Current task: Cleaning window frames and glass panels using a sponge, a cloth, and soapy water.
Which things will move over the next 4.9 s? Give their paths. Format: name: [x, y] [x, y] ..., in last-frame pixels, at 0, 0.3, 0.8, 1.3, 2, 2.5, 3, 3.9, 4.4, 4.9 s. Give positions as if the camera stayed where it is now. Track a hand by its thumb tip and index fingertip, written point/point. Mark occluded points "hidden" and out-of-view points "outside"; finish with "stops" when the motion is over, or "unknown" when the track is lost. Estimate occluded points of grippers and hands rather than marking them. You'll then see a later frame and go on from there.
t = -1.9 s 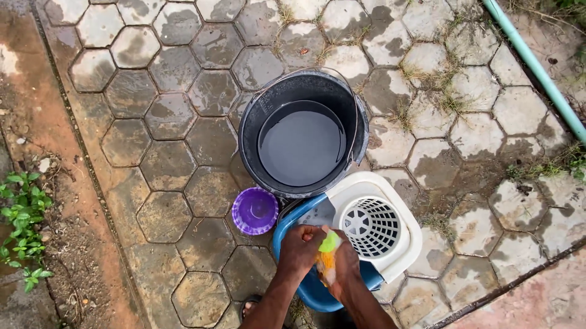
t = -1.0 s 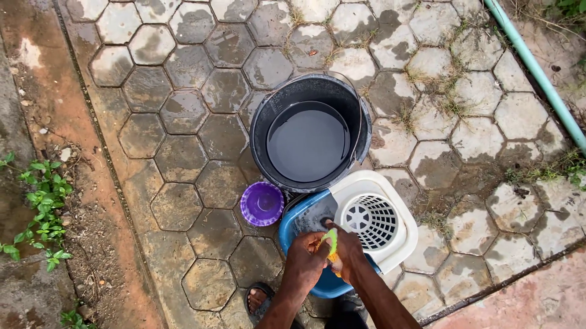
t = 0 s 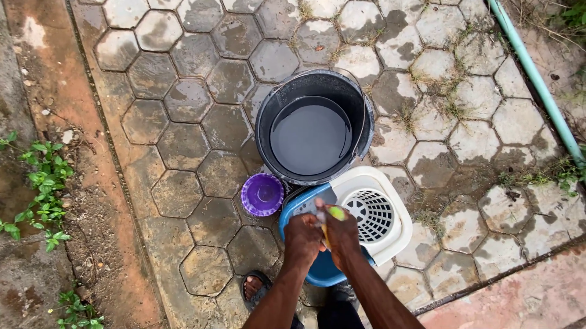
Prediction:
green and orange mesh sponge: [329, 224] [327, 217] [335, 227] [342, 241] [316, 265] [183, 274] outside hidden hidden hidden
left hand: [326, 227]/[322, 227] [322, 223]/[319, 220] [336, 230]/[330, 225] [336, 241]/[323, 234] [309, 266]/[296, 255] [44, 320]/[132, 270] outside unknown
right hand: [323, 205]/[322, 209] [313, 195]/[324, 213] [333, 196]/[342, 215] [341, 218]/[335, 222] [305, 261]/[307, 255] [170, 275]/[175, 271] unknown

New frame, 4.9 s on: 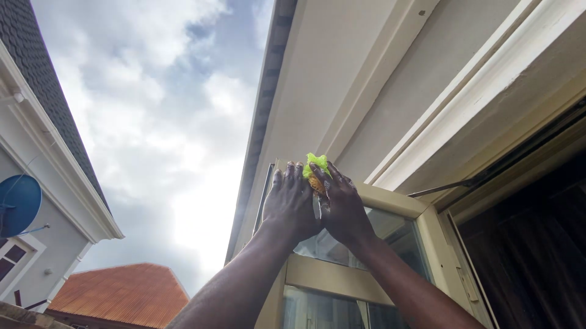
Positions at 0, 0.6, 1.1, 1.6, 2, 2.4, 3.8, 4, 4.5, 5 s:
green and orange mesh sponge: [317, 174] [348, 168] [332, 170] [385, 211] [367, 188] [354, 175] [353, 229] [355, 210] [368, 201] [399, 237]
left hand: [323, 217]/[310, 171] [315, 196]/[295, 153] [319, 196]/[314, 157] [348, 227]/[333, 174] [349, 221]/[338, 175] [347, 241]/[332, 173] [355, 230]/[335, 194] [360, 228]/[334, 197] [359, 246]/[339, 206] [361, 251]/[347, 219]
right hand: [317, 195]/[314, 165] [348, 180]/[347, 160] [341, 188]/[339, 162] [387, 228]/[387, 208] [364, 204]/[373, 181] [351, 193]/[358, 171] [356, 251]/[352, 231] [357, 229]/[352, 223] [368, 218]/[371, 198] [397, 249]/[403, 253]

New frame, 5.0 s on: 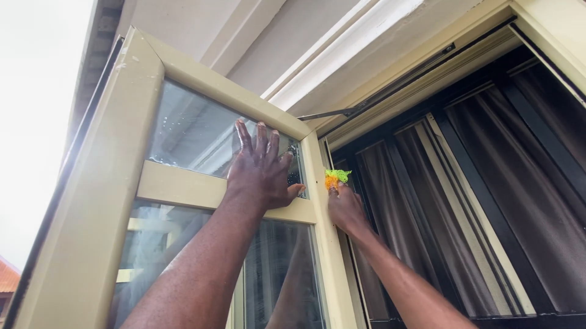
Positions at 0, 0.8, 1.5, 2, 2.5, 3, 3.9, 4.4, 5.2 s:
green and orange mesh sponge: [335, 179] [328, 194] [307, 171] [263, 162] [179, 67] [222, 96] [252, 195] [305, 195] [296, 193]
left hand: [300, 190]/[285, 154] [290, 175]/[290, 157] [262, 162]/[264, 141] [232, 150]/[211, 100] [180, 122]/[171, 106] [190, 113]/[173, 87] [256, 157]/[223, 123] [281, 217]/[272, 169] [278, 185]/[274, 146]
right hand: [333, 191]/[335, 196] [293, 197]/[293, 182] [302, 182]/[301, 157] [268, 177]/[286, 141] [179, 81]/[185, 51] [222, 116]/[231, 94] [232, 204]/[246, 169] [309, 207]/[311, 191] [255, 198]/[266, 177]

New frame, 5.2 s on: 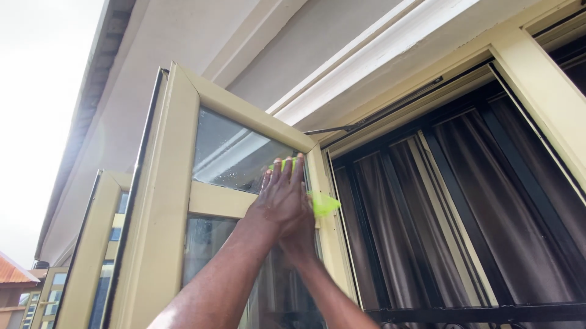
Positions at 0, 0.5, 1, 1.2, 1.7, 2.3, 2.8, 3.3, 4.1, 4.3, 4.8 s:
green and orange mesh sponge: [316, 200] [253, 170] [207, 113] [215, 107] [242, 163] [287, 241] [318, 292] [326, 210] [256, 318] [321, 251] outside
left hand: [300, 193]/[297, 155] [210, 159]/[212, 116] [170, 113]/[168, 100] [153, 104]/[172, 108] [182, 122]/[187, 110] [279, 196]/[246, 166] [333, 207]/[305, 193] [320, 241]/[302, 204] [247, 214]/[253, 188] [244, 246]/[243, 193] [273, 310]/[237, 234]
right hand: [276, 205]/[286, 184] [243, 162]/[242, 162] [201, 119]/[216, 97] [198, 117]/[213, 107] [204, 181]/[216, 148] [245, 232]/[249, 209] [322, 291]/[322, 260] [326, 222]/[337, 198] [256, 322]/[258, 273] [312, 267]/[316, 243] outside

